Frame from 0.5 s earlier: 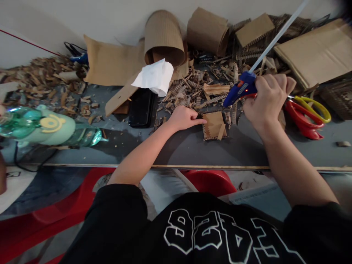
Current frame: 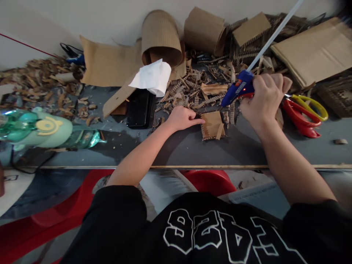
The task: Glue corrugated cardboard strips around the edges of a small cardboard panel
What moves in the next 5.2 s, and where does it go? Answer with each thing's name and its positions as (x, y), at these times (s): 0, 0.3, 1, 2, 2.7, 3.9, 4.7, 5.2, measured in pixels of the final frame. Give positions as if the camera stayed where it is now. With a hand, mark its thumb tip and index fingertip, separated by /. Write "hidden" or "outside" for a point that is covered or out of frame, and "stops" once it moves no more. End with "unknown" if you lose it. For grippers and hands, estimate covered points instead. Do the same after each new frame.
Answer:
blue hot glue gun: (241, 86) (240, 86) (250, 78) (247, 88) stops
short corrugated cardboard strip: (220, 131) (220, 131) (220, 131) (219, 122) (207, 110) stops
left hand: (207, 122)/(185, 121) (207, 122)/(185, 121) (207, 122)/(185, 121) (206, 122)/(186, 123) (204, 120)/(189, 120) (204, 120)/(188, 122) (204, 121)/(188, 121) (204, 120)/(201, 112)
right hand: (246, 99)/(246, 90) (245, 99)/(245, 91) (247, 94)/(267, 64) (219, 123)/(218, 127) (214, 104)/(211, 107) (213, 107)/(209, 109) stops

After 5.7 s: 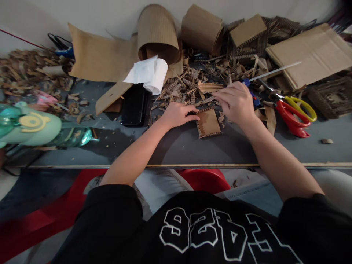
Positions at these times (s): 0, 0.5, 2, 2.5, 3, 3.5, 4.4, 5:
small cardboard panel with corrugated edging: (208, 123) (208, 123) (207, 124) (211, 126) (211, 126) (212, 126) (210, 131) (211, 127)
left hand: (200, 119)/(197, 111) (200, 120)/(196, 112) (198, 114)/(198, 107) (195, 114)/(195, 113) (196, 117)/(196, 113) (201, 126)/(194, 117) (196, 120)/(199, 114) (190, 115)/(194, 117)
right hand: (216, 98)/(208, 98) (213, 104)/(211, 106) (212, 106)/(209, 108) (212, 108)/(211, 110) (212, 110)/(209, 111) (212, 109)/(208, 110) (211, 109)/(201, 106) (213, 107)/(212, 110)

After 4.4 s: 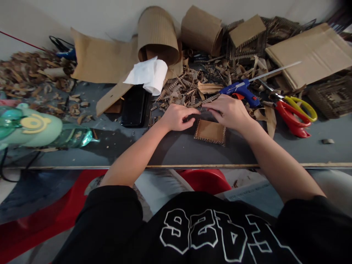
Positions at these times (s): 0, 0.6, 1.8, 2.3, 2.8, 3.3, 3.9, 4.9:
small cardboard panel with corrugated edging: (210, 131) (211, 128) (209, 98) (211, 98) (210, 98) (212, 95) (211, 97) (206, 102)
left hand: (196, 120)/(199, 114) (190, 115)/(194, 117) (197, 104)/(195, 103) (196, 105)/(197, 102) (195, 105)/(195, 107) (192, 105)/(196, 100) (193, 105)/(194, 103) (188, 99)/(191, 95)
right hand: (211, 109)/(201, 107) (212, 107)/(212, 110) (219, 98)/(226, 98) (213, 101)/(217, 98) (212, 102)/(216, 99) (212, 97)/(215, 95) (212, 98)/(215, 96) (210, 105)/(213, 103)

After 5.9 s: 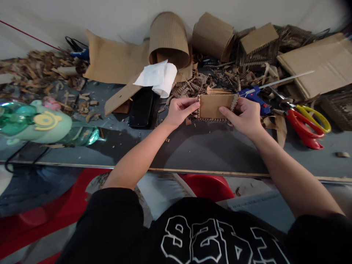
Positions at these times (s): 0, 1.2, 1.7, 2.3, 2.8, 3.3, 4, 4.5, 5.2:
small cardboard panel with corrugated edging: (217, 106) (219, 106) (219, 106) (218, 102) (219, 105) (217, 107) (218, 112) (218, 114) (219, 114)
left hand: (200, 105)/(200, 102) (200, 105)/(201, 101) (203, 108)/(203, 106) (202, 107)/(202, 104) (203, 111)/(202, 109) (202, 108)/(201, 105) (202, 108)/(202, 105) (203, 109)/(203, 111) (204, 111)/(203, 107)
right hand: (218, 109)/(224, 109) (230, 106)/(236, 116) (233, 106)/(241, 119) (235, 104)/(233, 103) (231, 107)/(236, 115) (233, 105)/(235, 112) (235, 106)/(240, 116) (236, 105)/(245, 117) (235, 108)/(244, 117)

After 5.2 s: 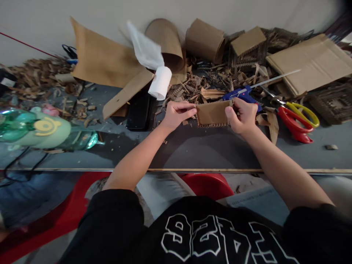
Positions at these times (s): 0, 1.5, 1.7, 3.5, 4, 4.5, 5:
small cardboard panel with corrugated edging: (213, 114) (203, 105) (203, 108) (195, 99) (196, 102) (198, 113) (205, 113)
scissors with red and yellow handles: (288, 109) (288, 109) (288, 109) hidden (272, 107) (239, 120) (244, 119)
left hand: (198, 111)/(198, 107) (192, 108)/(197, 104) (192, 110)/(198, 107) (194, 106)/(192, 102) (195, 104)/(192, 102) (199, 108)/(199, 109) (202, 111)/(201, 114)
right hand: (226, 107)/(237, 115) (222, 104)/(223, 106) (223, 107)/(224, 107) unknown

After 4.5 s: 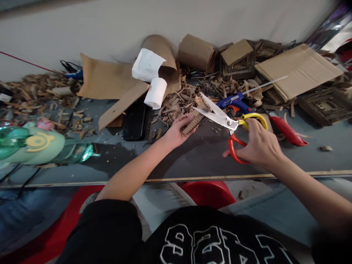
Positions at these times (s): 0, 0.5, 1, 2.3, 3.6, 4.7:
small cardboard panel with corrugated edging: (194, 120) (200, 120) (202, 121) (193, 115) (194, 118) (194, 119)
left hand: (194, 115)/(194, 117) (197, 119)/(197, 122) (199, 121)/(200, 127) (191, 118)/(189, 115) (193, 120)/(187, 121) (194, 121)/(188, 121)
right hand: (222, 149)/(241, 123) (229, 138)/(242, 130) (229, 137)/(244, 135) (223, 143)/(240, 141) stops

